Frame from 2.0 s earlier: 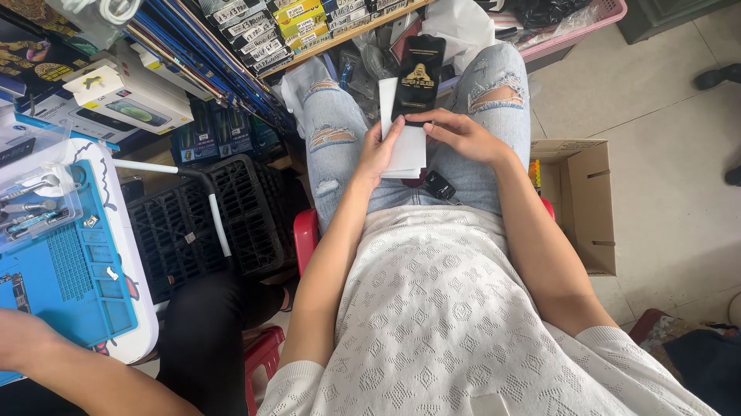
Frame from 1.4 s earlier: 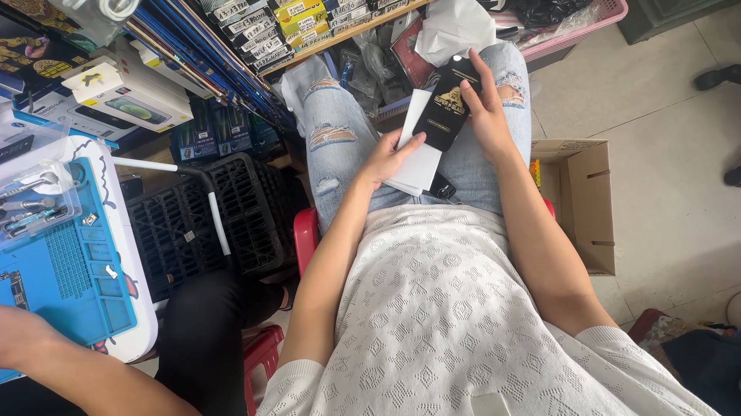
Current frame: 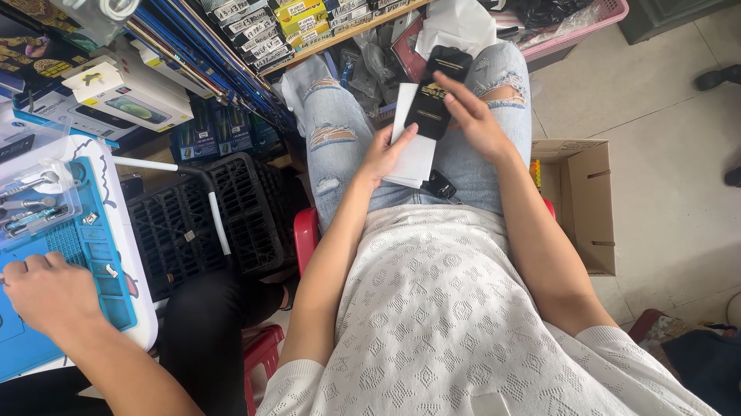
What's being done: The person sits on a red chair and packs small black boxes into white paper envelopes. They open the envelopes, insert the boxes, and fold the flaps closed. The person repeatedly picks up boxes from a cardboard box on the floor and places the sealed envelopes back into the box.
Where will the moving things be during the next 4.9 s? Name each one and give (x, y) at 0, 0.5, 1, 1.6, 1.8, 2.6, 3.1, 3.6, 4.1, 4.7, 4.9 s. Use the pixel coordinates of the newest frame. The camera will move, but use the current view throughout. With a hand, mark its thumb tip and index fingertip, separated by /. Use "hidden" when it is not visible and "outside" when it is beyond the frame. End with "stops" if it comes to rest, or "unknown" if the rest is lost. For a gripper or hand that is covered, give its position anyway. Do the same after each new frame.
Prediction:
black screen protector with gold logo: (438, 92) (421, 79) (449, 106) (440, 91) (446, 100) (425, 82) (438, 91) (435, 103) (470, 65) (438, 94) (443, 100)
left hand: (415, 127)/(416, 136) (407, 118)/(405, 132) (429, 137)/(422, 151) (416, 129)/(419, 133) (421, 134)/(422, 141) (409, 119)/(407, 134) (420, 127)/(414, 141) (407, 115)/(416, 124) (417, 128)/(426, 127) (414, 124)/(422, 121) (417, 127)/(416, 122)
right hand: (447, 97)/(435, 75) (425, 119)/(413, 122) (461, 85)/(472, 52) (428, 125)/(408, 118) (450, 96)/(440, 73) (429, 115)/(419, 117) (454, 94)/(454, 79) (442, 101)/(441, 103) (474, 78)/(482, 73) (451, 99)/(452, 90) (461, 90)/(475, 54)

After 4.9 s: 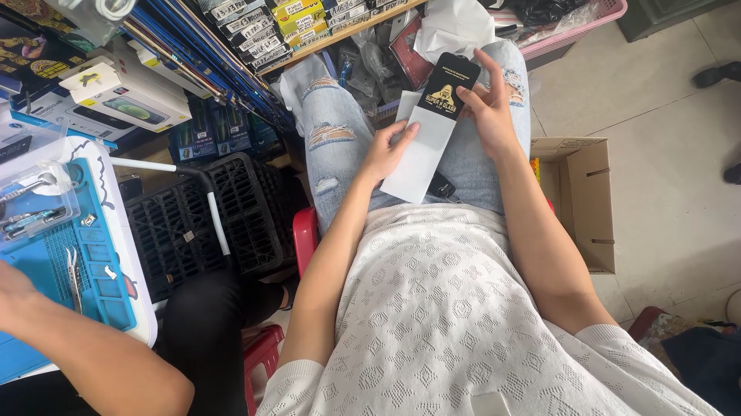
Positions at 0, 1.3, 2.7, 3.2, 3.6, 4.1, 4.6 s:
white paper envelope: (418, 155) (461, 96) (553, 210) (563, 201) stops
stack of white envelopes: (403, 129) (403, 133) (417, 135) (415, 137) (410, 135) (405, 134) (410, 141)
left hand: (416, 126)/(415, 121) (391, 114)/(409, 120) (411, 118)/(428, 124) (409, 123)/(426, 126) (409, 128)/(417, 119) (423, 133)/(414, 106) (432, 134)/(429, 138)
right hand: (460, 89)/(474, 53) (488, 81)/(496, 62) (568, 217)/(570, 218) (567, 207)/(566, 211) (537, 78)/(536, 72) (438, 106)/(438, 92) (459, 87)/(449, 101)

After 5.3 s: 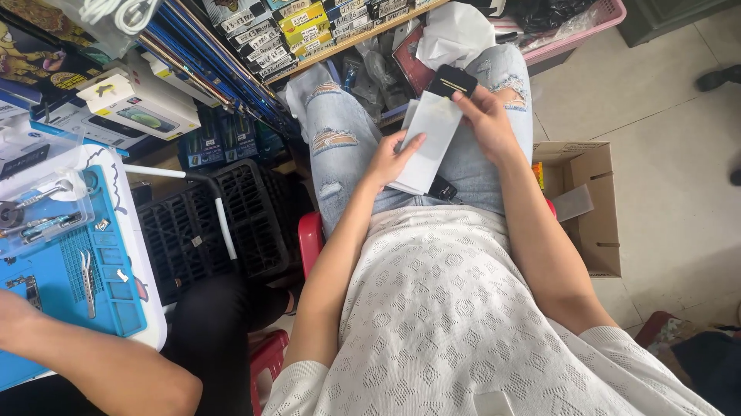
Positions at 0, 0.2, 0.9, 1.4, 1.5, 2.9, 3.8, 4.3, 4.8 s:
black screen protector with gold logo: (440, 106) (452, 92) (488, 65) (439, 99) (439, 99) (431, 94) (441, 102) (425, 92) (422, 90)
white paper envelope: (426, 142) (426, 145) (414, 135) (411, 148) (412, 147) (409, 146) (413, 151) (406, 145) (406, 142)
left hand: (430, 136)/(431, 146) (425, 139)/(427, 146) (408, 129)/(413, 132) (412, 129)/(414, 142) (412, 127)/(414, 142) (403, 124)/(412, 123) (419, 127)/(419, 144) (405, 119)/(410, 137) (403, 119)/(406, 136)
right hand: (447, 90)/(446, 95) (469, 84)/(464, 88) (505, 69)/(500, 72) (450, 96)/(473, 65) (451, 94)/(479, 57) (428, 119)/(411, 109) (433, 107)/(424, 92) (419, 127)/(407, 107) (440, 101)/(426, 90)

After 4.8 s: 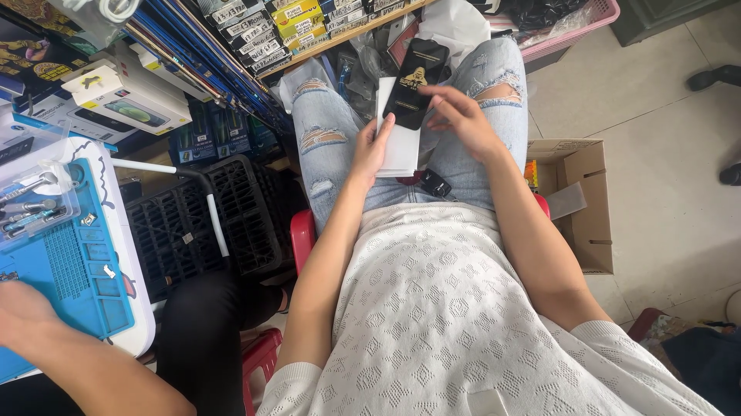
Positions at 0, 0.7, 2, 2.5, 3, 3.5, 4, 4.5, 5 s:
black screen protector with gold logo: (416, 84) (429, 90) (434, 97) (412, 81) (437, 101) (430, 90) (433, 98) (414, 82) (435, 99)
left hand: (397, 113)/(400, 131) (406, 119)/(407, 137) (404, 125)/(412, 129) (389, 115)/(391, 131) (407, 128)/(413, 136) (408, 119)/(410, 137) (411, 123)/(412, 140) (394, 114)/(399, 128) (406, 127)/(412, 134)
right hand: (434, 96)/(420, 85) (411, 131)/(395, 113) (446, 89)/(459, 52) (419, 132)/(403, 128) (446, 89)/(455, 54) (413, 126)/(396, 115) (447, 90)/(456, 55) (411, 121)/(398, 119) (434, 98)/(432, 67)

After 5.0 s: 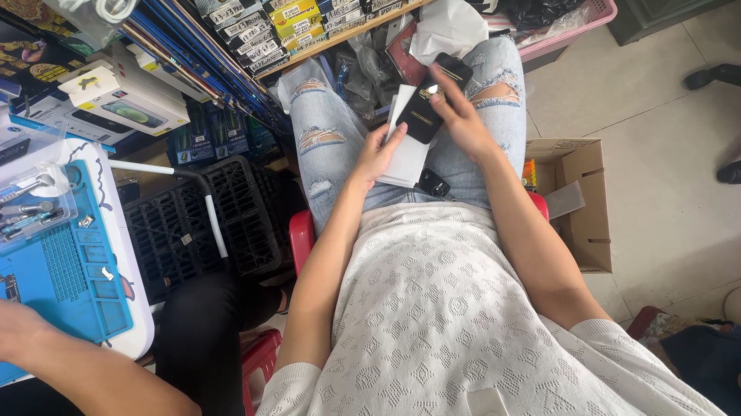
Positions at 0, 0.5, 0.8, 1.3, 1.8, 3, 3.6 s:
stack of white envelopes: (401, 140) (400, 139) (400, 139) (396, 133) (395, 129) (392, 131) (388, 130)
black screen protector with gold logo: (434, 98) (431, 96) (434, 95) (433, 100) (468, 65) (433, 98) (409, 123)
right hand: (433, 97)/(431, 66) (429, 103)/(419, 79) (446, 88)/(480, 49) (432, 95)/(430, 90) (478, 74)/(480, 74) (433, 94)/(441, 69) (426, 107)/(423, 100)

